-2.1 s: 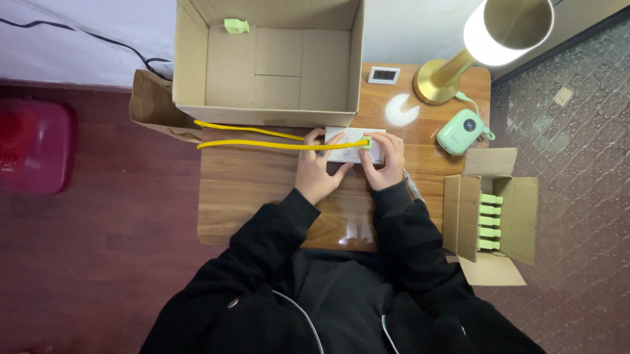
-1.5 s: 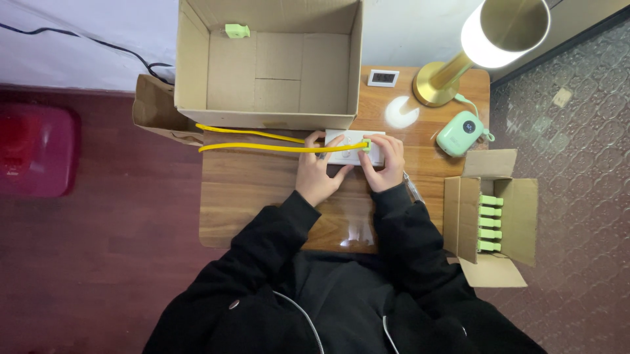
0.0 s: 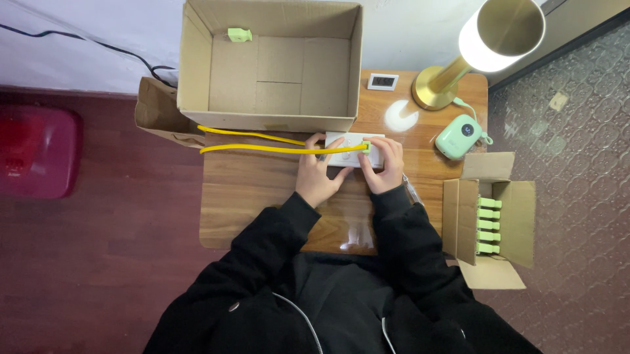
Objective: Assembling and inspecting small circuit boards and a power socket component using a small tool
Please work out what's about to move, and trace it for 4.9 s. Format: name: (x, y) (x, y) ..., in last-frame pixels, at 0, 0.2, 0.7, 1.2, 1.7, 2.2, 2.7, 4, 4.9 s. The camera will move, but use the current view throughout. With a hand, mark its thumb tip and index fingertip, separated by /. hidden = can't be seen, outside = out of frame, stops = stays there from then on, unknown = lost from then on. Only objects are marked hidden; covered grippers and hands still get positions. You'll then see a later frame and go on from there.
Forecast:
left hand: (351, 169)/(343, 137) (352, 168)/(342, 136) (352, 167)/(343, 136) (352, 168)/(342, 136) (352, 167)/(342, 136) (351, 167)/(346, 137) (352, 168)/(349, 145) (352, 168)/(351, 151) (353, 165)/(343, 137)

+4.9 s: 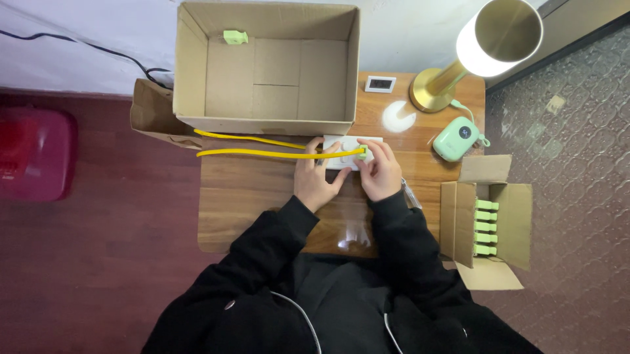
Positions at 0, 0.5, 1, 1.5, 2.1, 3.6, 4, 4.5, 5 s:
green plug body: (362, 151) (363, 150) (364, 158) (348, 199) stops
yellow cable: (277, 154) (277, 154) (276, 160) (263, 178) stops
clear-handled screwdriver: (407, 188) (407, 188) (407, 188) (407, 188) (404, 183) (361, 190) (359, 196) (359, 198) (356, 200)
left hand: (350, 169)/(339, 142) (351, 168)/(339, 142) (349, 170)/(337, 141) (348, 219)/(349, 213) (350, 204)/(345, 192) stops
right hand: (358, 158)/(360, 140) (355, 153)/(357, 143) (359, 159)/(363, 146) (351, 208)/(350, 190) (405, 191)/(417, 186) (354, 187)/(361, 184) (362, 190)/(350, 189) (365, 189)/(349, 186) (364, 191)/(351, 183)

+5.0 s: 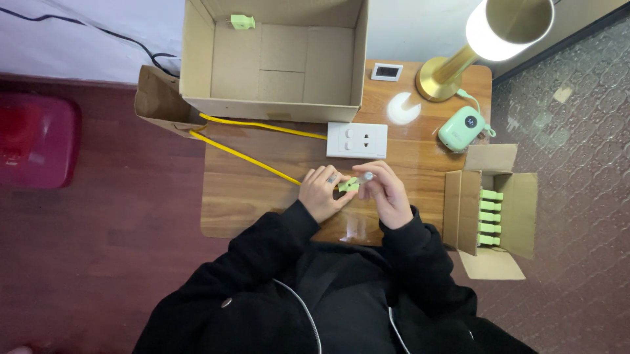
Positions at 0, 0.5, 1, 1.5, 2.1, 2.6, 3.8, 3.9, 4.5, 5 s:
clear-handled screwdriver: (362, 179) (362, 180) (361, 180) (363, 181) (360, 181) (362, 183) (365, 183) (365, 183) (412, 169) (411, 164)
right hand: (369, 177)/(356, 169) (369, 181)/(356, 165) (366, 180)/(355, 172) (361, 184)/(358, 169) (358, 188)/(359, 166) (375, 182)/(355, 176) (363, 183)/(362, 173) (361, 183)/(362, 175) (416, 183)/(420, 183) (402, 184)/(404, 178)

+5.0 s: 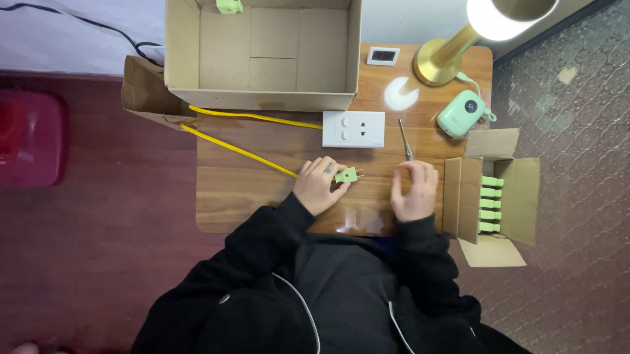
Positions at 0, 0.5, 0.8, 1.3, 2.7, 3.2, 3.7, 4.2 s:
green plug cover: hidden hidden (344, 185) (346, 184) (368, 164) (376, 163) stops
metal plug prong: hidden hidden hidden hidden (356, 183) (356, 183) (359, 179) (363, 171)
left hand: (347, 185)/(344, 170) (346, 190)/(345, 174) (343, 194)/(344, 176) (331, 190)/(327, 187) stops
right hand: (400, 173)/(402, 168) (356, 189)/(357, 172) (349, 193)/(352, 179) (349, 193)/(349, 177) (372, 171)/(371, 166) (360, 185)/(360, 183) (362, 181)/(363, 180) (366, 182)/(365, 180)

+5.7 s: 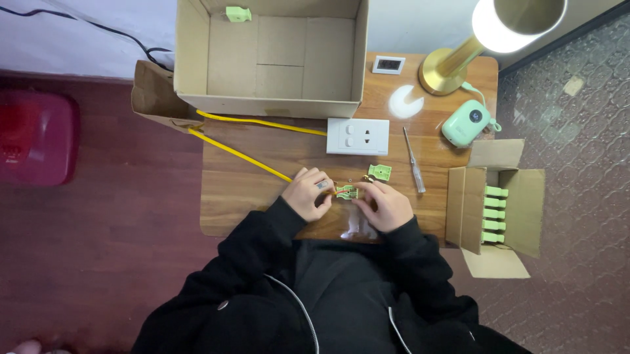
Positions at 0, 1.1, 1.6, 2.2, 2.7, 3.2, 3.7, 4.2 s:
yellow cable: (261, 164) (272, 152) stops
metal plug prong: (367, 178) (367, 178) (367, 178) (367, 178) (367, 178) (368, 178) (366, 181) (358, 189)
left hand: (330, 199)/(331, 192) (342, 166)/(347, 161) (350, 201)/(349, 182) stops
right hand: (355, 200)/(356, 187) (355, 201)/(357, 186) (363, 196)/(363, 185) (366, 192)/(369, 191) (360, 195)/(361, 194) (370, 183)/(373, 182) (369, 183)/(371, 184) (362, 187)/(364, 188)

